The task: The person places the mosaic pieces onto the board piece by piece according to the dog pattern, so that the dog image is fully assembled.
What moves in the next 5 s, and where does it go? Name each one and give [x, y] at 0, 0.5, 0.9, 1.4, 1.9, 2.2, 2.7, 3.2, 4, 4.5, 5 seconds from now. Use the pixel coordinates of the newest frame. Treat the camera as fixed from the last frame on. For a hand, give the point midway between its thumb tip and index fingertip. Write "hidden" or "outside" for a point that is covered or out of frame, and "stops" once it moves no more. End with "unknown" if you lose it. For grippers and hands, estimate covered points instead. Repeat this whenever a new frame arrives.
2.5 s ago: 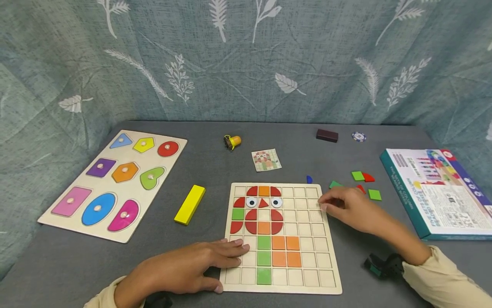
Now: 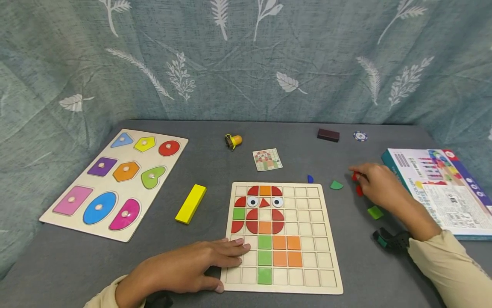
red quarter-circle tile: [356, 176] [337, 178] [319, 184] [296, 197] [288, 203] stops
right hand: [339, 171] [322, 174] [306, 179] [284, 191] [275, 197] [275, 198] [277, 198] [293, 178] [330, 164] [341, 168] [342, 173]

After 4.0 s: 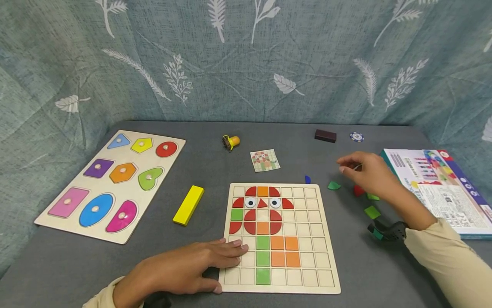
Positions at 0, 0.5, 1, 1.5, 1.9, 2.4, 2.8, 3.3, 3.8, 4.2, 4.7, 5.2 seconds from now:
light green square tile: [356, 176] [356, 176] [355, 175] [349, 176] [335, 180] [315, 189] [298, 203] [289, 214] stops
right hand: [327, 165] [338, 168] [339, 174] [335, 171] [323, 174] [302, 183] [286, 197] [276, 206] [275, 210] [279, 206] [302, 191] [322, 181]

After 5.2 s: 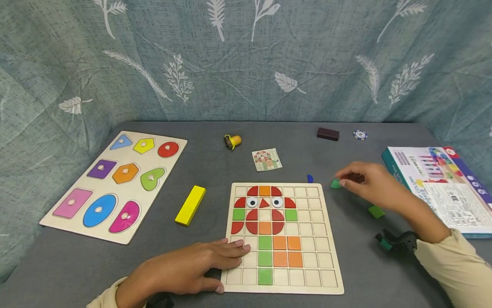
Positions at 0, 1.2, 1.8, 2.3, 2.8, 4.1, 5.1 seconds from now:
red quarter-circle tile: hidden [361, 189] [358, 187] [344, 188] [321, 195] [292, 227] [293, 228]
right hand: [325, 180] [346, 184] [340, 188] [330, 186] [308, 192] [279, 221] [296, 196]

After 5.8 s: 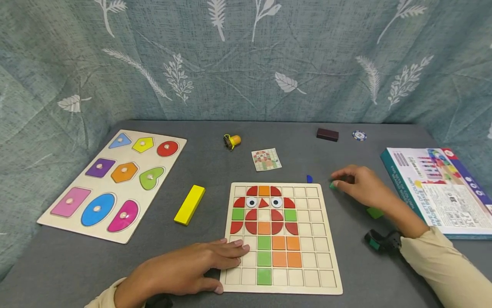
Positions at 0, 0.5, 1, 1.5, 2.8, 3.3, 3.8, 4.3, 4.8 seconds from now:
teal green quarter-circle tile: [334, 185] [334, 184] [334, 184] [328, 179] [305, 229] [307, 243] stops
right hand: [320, 180] [320, 183] [317, 186] [314, 176] [293, 224] [293, 238] [293, 238] [305, 223] [325, 219]

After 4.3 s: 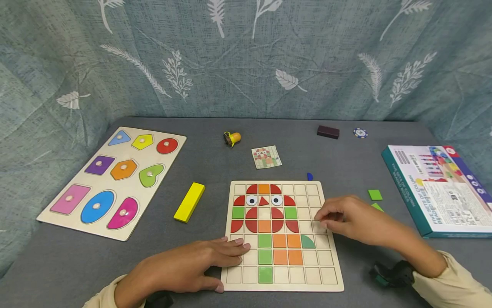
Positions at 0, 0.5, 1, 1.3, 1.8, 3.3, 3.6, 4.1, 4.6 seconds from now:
light green square tile: [377, 207] [377, 207] [377, 207] [377, 207] [370, 210] [329, 233] [322, 243] [312, 255] [311, 256]
right hand: [306, 221] [326, 217] [351, 207] [355, 208] [355, 208] [316, 228] [308, 237] [298, 249] [295, 251]

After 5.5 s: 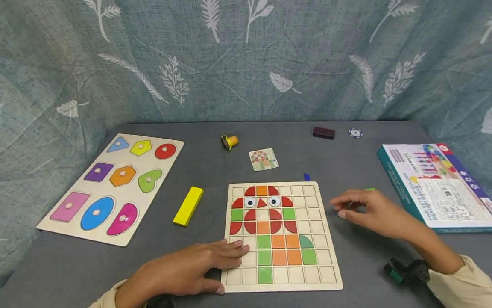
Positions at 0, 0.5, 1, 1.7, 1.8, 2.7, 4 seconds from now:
light green square tile: [370, 190] [370, 190] [370, 190] [375, 197] [375, 197] [346, 204] [315, 256]
right hand: [321, 206] [344, 194] [351, 191] [350, 193] [349, 194] [329, 199] [301, 250]

